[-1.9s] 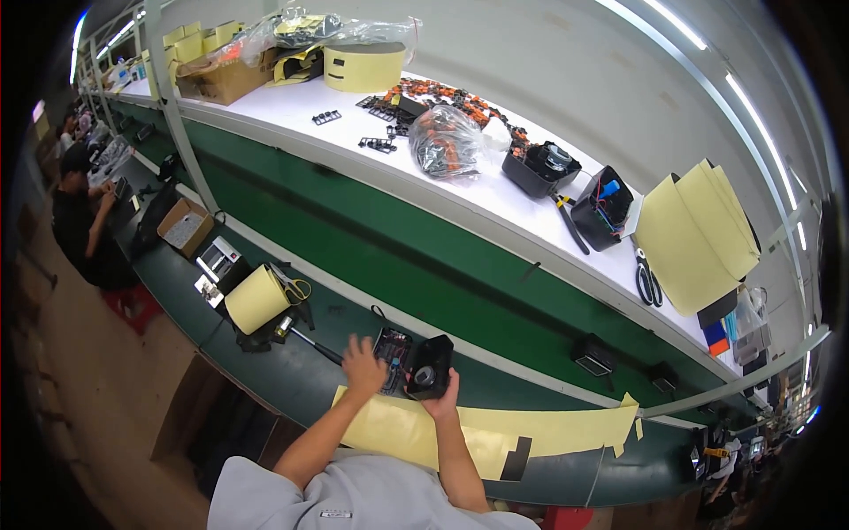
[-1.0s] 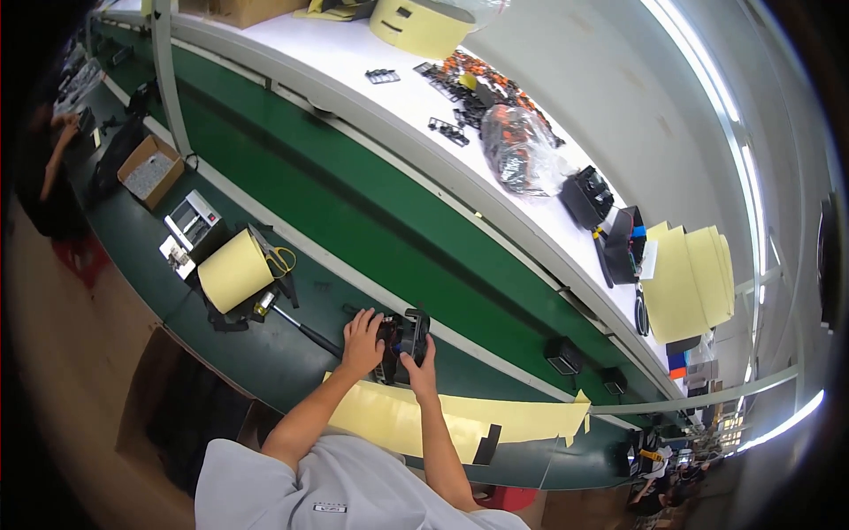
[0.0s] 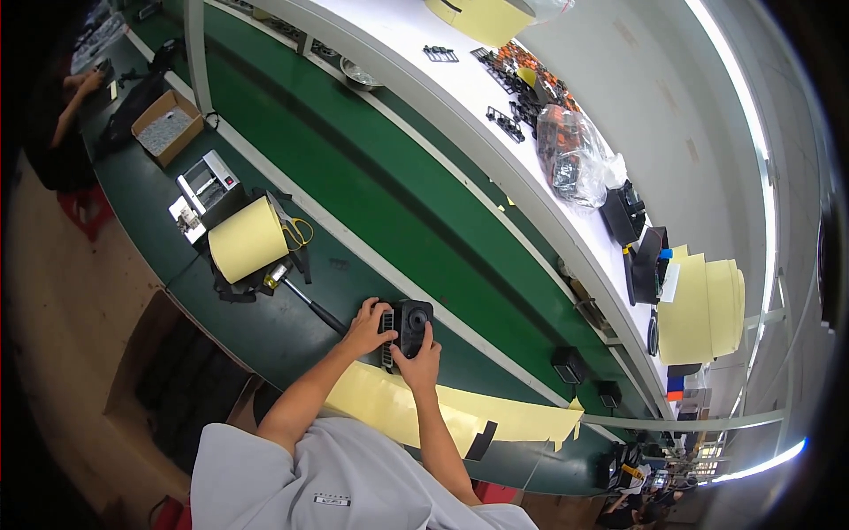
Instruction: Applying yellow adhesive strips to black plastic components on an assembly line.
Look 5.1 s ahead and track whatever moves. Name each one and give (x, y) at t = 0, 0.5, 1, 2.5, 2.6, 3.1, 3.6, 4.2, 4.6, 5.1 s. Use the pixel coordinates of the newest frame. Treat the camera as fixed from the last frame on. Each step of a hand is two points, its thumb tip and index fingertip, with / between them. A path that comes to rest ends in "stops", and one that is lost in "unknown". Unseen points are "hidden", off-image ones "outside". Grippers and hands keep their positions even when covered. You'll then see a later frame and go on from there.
black speaker housing half with driver: (414, 327) (414, 328) (411, 328) (405, 341) (404, 342) (397, 337) (389, 354) (386, 361) (390, 344) (471, 252)
black housing half with circuit board and light panel: (390, 337) (391, 338) (388, 335) (408, 329) (407, 331) hidden hidden hidden hidden (462, 257)
left hand: (395, 335)/(388, 307) (396, 336)/(390, 305) (391, 335)/(386, 303) (398, 303)/(388, 308) (393, 306)/(385, 307) (394, 297)/(385, 300) (387, 321)/(383, 317) (380, 307)/(369, 309) (366, 297)/(366, 302) (301, 362)/(298, 361)
right hand: (392, 347)/(432, 322) (393, 351)/(431, 324) (386, 350)/(426, 323) (433, 333)/(429, 338) (432, 337)/(429, 340) (423, 332)/(431, 328) (382, 356)/(387, 351) (382, 352)/(378, 360) (397, 342)/(391, 345) (460, 270)/(484, 253)

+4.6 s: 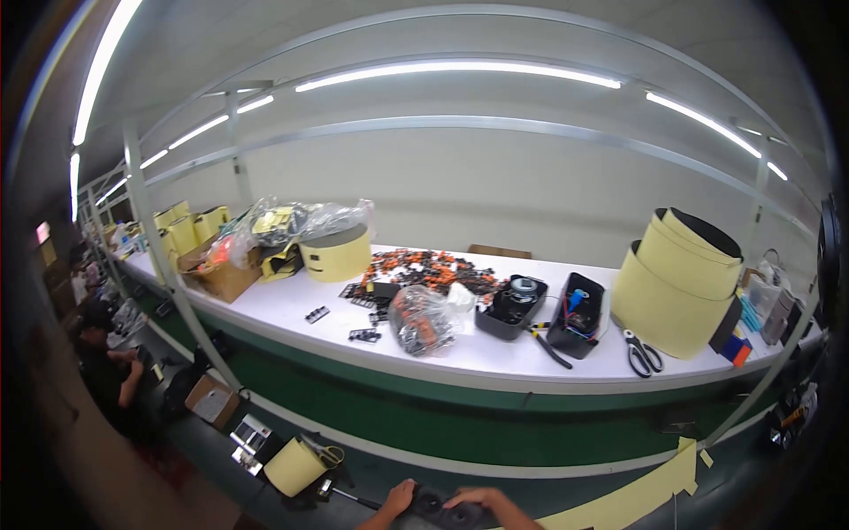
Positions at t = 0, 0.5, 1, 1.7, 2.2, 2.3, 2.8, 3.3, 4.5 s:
black speaker housing half with driver: (443, 510) (486, 409) (510, 417) stops
black housing half with circuit board and light panel: hidden (481, 418) (503, 431) stops
black speaker housing half with driver: hidden hidden hidden hidden hidden hidden (231, 344) (231, 344) (285, 356)
black housing half with circuit board and light panel: hidden hidden hidden hidden hidden hidden (237, 353) (237, 353) (308, 355)
left hand: (411, 483)/(416, 487) outside (438, 525)/(431, 522) outside/(427, 528) outside outside outside/(389, 525) (222, 446)/(224, 445) (299, 343)/(297, 341)
right hand: (445, 506)/(449, 511) (488, 428)/(497, 403) (461, 475)/(464, 476) outside outside outside outside (318, 505)/(313, 504) (369, 467)/(368, 470)

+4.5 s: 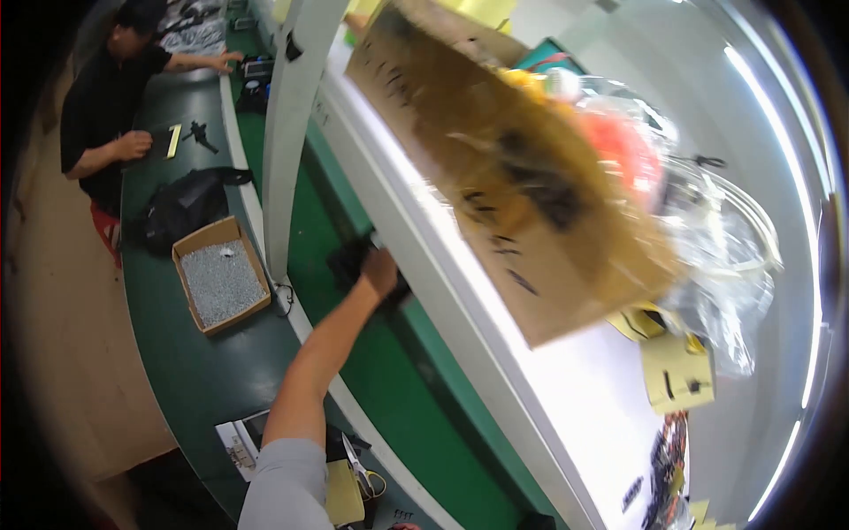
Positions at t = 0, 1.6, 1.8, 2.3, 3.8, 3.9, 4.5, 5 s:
black speaker housing half with driver: (353, 262) outside outside outside outside outside outside outside
black housing half with circuit board and light panel: (386, 285) outside outside outside outside outside outside outside
left hand: (381, 249)/(378, 242) outside outside outside outside outside outside outside
right hand: outside/(395, 526) outside outside outside outside outside outside outside

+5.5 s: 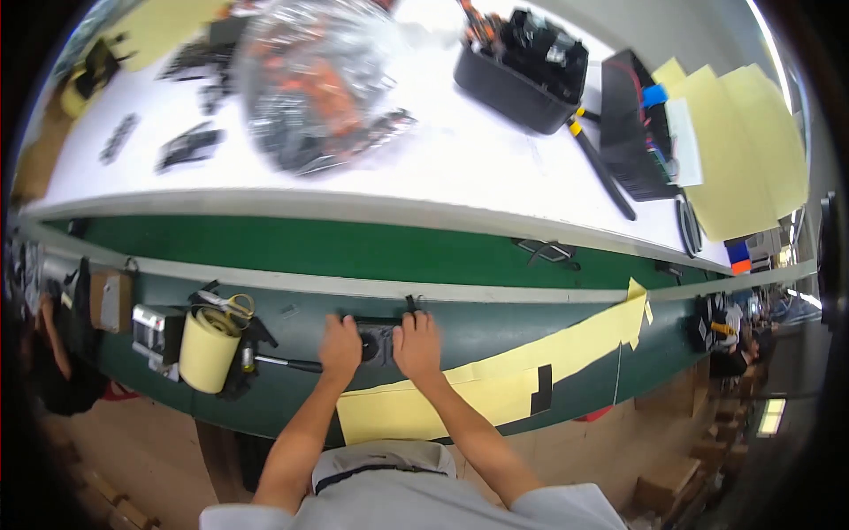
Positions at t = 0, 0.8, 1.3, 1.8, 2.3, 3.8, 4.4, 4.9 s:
black speaker housing half with driver: (378, 346) (382, 351) (378, 360) (425, 274) (480, 226) (505, 228) stops
black housing half with circuit board and light panel: (378, 323) hidden hidden (402, 256) (458, 236) (505, 250) stops
left hand: (351, 316)/(344, 323) (342, 315)/(338, 319) (340, 320)/(335, 327) (294, 356)/(293, 354) (330, 391)/(330, 395) (356, 411)/(355, 409) (354, 407)/(354, 406) (299, 448)/(296, 444)
right hand: (404, 328)/(412, 317) (393, 328)/(402, 328) (371, 344)/(384, 329) (399, 271)/(397, 245) (442, 256)/(455, 232) (538, 384)/(540, 387) (554, 374)/(552, 370) (362, 377)/(353, 381)

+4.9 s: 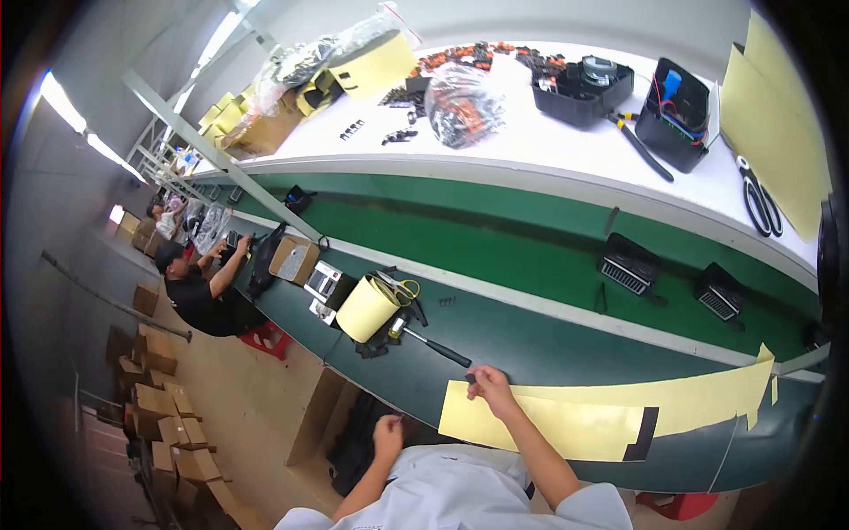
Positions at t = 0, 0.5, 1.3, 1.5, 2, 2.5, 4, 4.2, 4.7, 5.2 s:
long yellow backing sheet with black adhesive strips: (549, 425) (549, 425) (549, 425) (549, 425) (549, 425) (549, 425) (547, 418) (544, 414) (508, 392) (397, 346)
black wrist strap loop: (601, 298) (601, 298) (622, 297) (626, 303) (435, 303) hidden (473, 329) stops
left hand: (397, 423)/(397, 420) (375, 431)/(373, 428) (361, 407)/(354, 398) (368, 410)/(363, 397) (362, 410)/(364, 402) (343, 417)/(347, 414) (445, 398)/(458, 380) (445, 396)/(458, 378) (443, 375)/(447, 356) (336, 315)/(357, 317)
right hand: (480, 368)/(471, 371) (590, 317)/(588, 321) (623, 306)/(634, 305) (630, 306)/(638, 306) (451, 324)/(453, 326) (412, 329)/(415, 326) (621, 441)/(663, 439) (625, 436)/(657, 437) (528, 430)/(538, 415) (323, 339)/(321, 337)

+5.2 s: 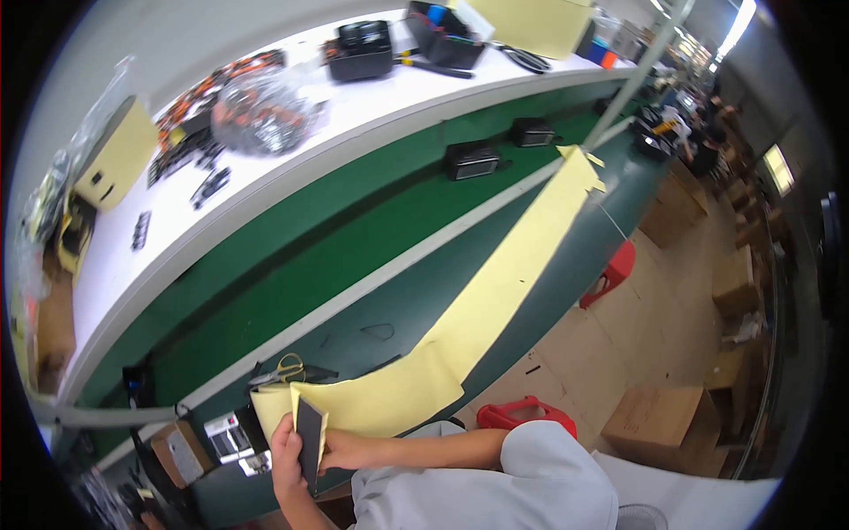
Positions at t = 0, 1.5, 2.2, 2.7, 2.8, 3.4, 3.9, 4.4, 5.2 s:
open black speaker housing with blue battery: (138, 384) (138, 384) (138, 384) (157, 371) (167, 366) hidden hidden hidden (275, 290)
long yellow backing sheet with black adhesive strips: (358, 401) (358, 397) (383, 404) stops
left hand: (294, 433)/(305, 417) (307, 420)/(302, 427) (163, 375)/(169, 378) (166, 369)/(170, 374) (170, 371)/(174, 373) (238, 290)/(231, 282) (259, 322)/(253, 314) (265, 351)/(259, 343) (281, 294)/(272, 296)
right hand: (310, 464)/(306, 466) (403, 319)/(409, 314) (339, 359)/(339, 362) (351, 362)/(352, 360) (338, 369)/(337, 367) (342, 329)/(338, 323) (332, 283)/(331, 273) (293, 275)/(289, 262) (369, 351)/(367, 338)

